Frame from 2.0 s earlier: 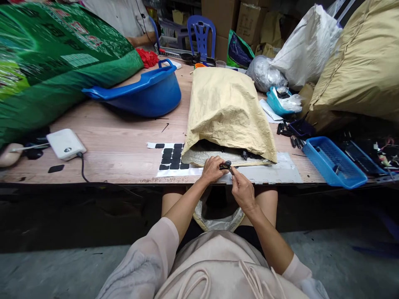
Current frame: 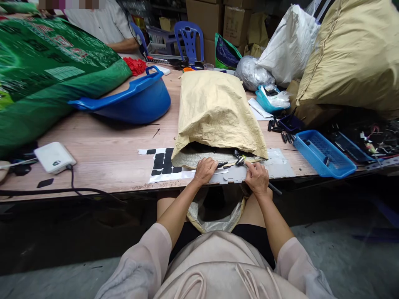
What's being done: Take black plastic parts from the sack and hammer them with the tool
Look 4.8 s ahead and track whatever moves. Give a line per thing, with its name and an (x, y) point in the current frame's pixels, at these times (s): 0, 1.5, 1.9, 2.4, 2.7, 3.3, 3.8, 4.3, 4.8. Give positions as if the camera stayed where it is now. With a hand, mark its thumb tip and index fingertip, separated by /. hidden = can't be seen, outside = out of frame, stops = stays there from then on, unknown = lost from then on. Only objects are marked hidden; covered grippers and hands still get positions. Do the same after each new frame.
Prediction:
small hammer with black handle: (255, 173) (254, 174) (248, 171) (236, 175) (236, 177) (235, 176) (243, 171) (257, 168) (255, 168)
black plastic part: (221, 164) (222, 165) (223, 166) (220, 168) (219, 168) (220, 168) (223, 168) (223, 168) (228, 205)
left hand: (216, 162)/(215, 170) (218, 169)/(218, 167) (220, 169)/(219, 166) (220, 172)/(220, 168) (222, 172)/(220, 168) (222, 172)/(221, 168) (222, 172)/(221, 168) (221, 171)/(220, 168) (226, 207)/(227, 205)
right hand: (249, 170)/(245, 163) (248, 170)/(245, 164) (246, 168)/(243, 166) (234, 174)/(230, 169) (234, 175)/(229, 169) (233, 175)/(227, 167) (242, 169)/(237, 161) (249, 167)/(245, 164) (249, 166)/(246, 165)

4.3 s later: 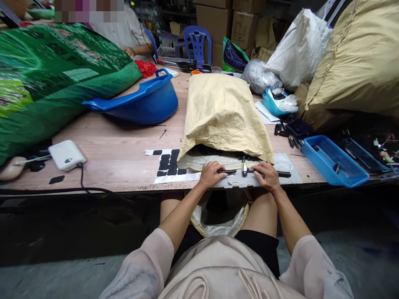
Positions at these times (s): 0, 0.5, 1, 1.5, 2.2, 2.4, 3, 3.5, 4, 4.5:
small hammer with black handle: (262, 172) (260, 172) (260, 172) (259, 172) (259, 171) (260, 171) (251, 181) (249, 180) stops
black plastic part: (228, 171) (232, 209) hidden hidden hidden hidden hidden hidden hidden hidden
left hand: (225, 174)/(224, 171) (230, 210)/(230, 209) (206, 156)/(207, 155) (203, 154)/(197, 155) (227, 171)/(225, 169) (227, 170)/(226, 167) (229, 174)/(229, 169) stops
right hand: (254, 171)/(250, 167) (253, 169)/(251, 169) (253, 169)/(251, 169) (253, 169)/(251, 169) (255, 172)/(254, 170) (256, 171)/(255, 170) (248, 177)/(244, 174) (246, 176)/(242, 168) (247, 177)/(243, 170) (244, 178)/(239, 169)

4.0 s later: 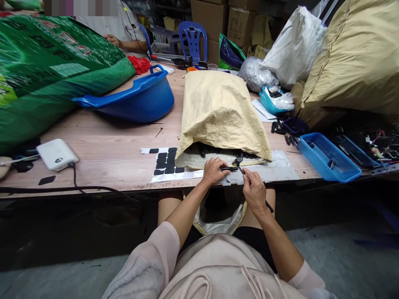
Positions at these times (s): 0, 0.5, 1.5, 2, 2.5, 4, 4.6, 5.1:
small hammer with black handle: (249, 179) (246, 179) (257, 169) (256, 169) (256, 170) (251, 179) (245, 182) (268, 177)
left hand: (228, 171)/(227, 168) (229, 172)/(228, 168) (228, 171)/(227, 170) (226, 209)/(226, 202) (202, 153)/(197, 156) (228, 172)/(227, 169) stops
right hand: (246, 175)/(241, 168) (242, 176)/(237, 167) (253, 167)/(250, 166) (253, 167)/(250, 167) (253, 167)/(250, 167) (248, 174)/(244, 173) (242, 176)/(238, 174) (263, 172)/(261, 169)

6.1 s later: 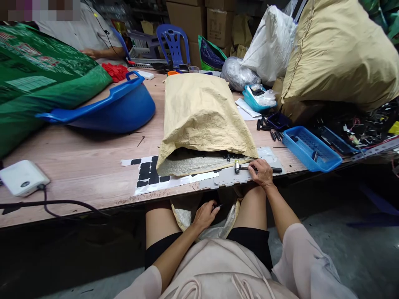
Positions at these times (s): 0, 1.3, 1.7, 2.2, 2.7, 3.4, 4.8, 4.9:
small hammer with black handle: (254, 169) (253, 169) (253, 169) (235, 180) (235, 179) (247, 169) stops
left hand: (217, 210)/(217, 207) (214, 172)/(214, 165) (213, 172)/(213, 168) (215, 174)/(215, 169) (215, 173)/(215, 170) (216, 173)/(215, 170) (220, 175)/(222, 174) (221, 161)/(223, 161)
right hand: (249, 166)/(249, 168) (248, 167)/(248, 168) (249, 168)/(248, 168) (231, 177)/(228, 176) (231, 175)/(228, 173) (242, 166)/(240, 164) (244, 166)/(245, 169) (244, 166)/(244, 168)

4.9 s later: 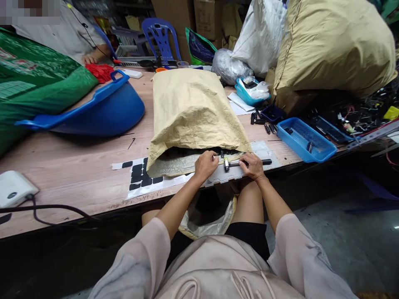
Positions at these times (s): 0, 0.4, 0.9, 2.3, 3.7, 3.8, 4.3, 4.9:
small hammer with black handle: (244, 164) (244, 164) (244, 163) (229, 174) (246, 161) stops
black plastic part: hidden (221, 151) (205, 166) (208, 169) (220, 204) (216, 205) hidden hidden
left hand: (216, 158)/(218, 158) (221, 154)/(220, 152) (204, 169)/(205, 166) (209, 172)/(209, 168) (218, 206)/(218, 204) (215, 209)/(216, 207) (219, 155)/(218, 154) (206, 171)/(205, 171)
right hand: (240, 161)/(240, 164) (239, 161)/(239, 164) (239, 163)/(240, 164) (224, 172)/(219, 166) (241, 161)/(240, 160) stops

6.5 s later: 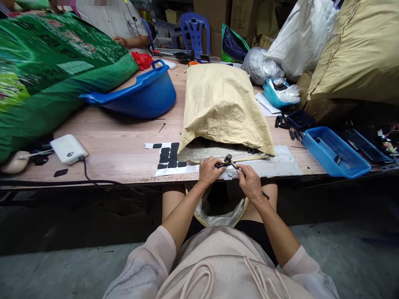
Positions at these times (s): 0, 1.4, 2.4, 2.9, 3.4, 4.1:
small hammer with black handle: (242, 173) (264, 163) (264, 164) (263, 163) (264, 163) (250, 165)
left hand: (224, 167)/(223, 165) (221, 168)/(222, 165) (228, 196)/(229, 193) (207, 148)/(205, 149) (219, 164)/(218, 163) (224, 161)/(224, 159)
right hand: (239, 170)/(234, 166) (261, 162)/(257, 160) (260, 163)/(258, 161) (260, 163)/(258, 161) (260, 163)/(258, 161) (248, 163)/(244, 161)

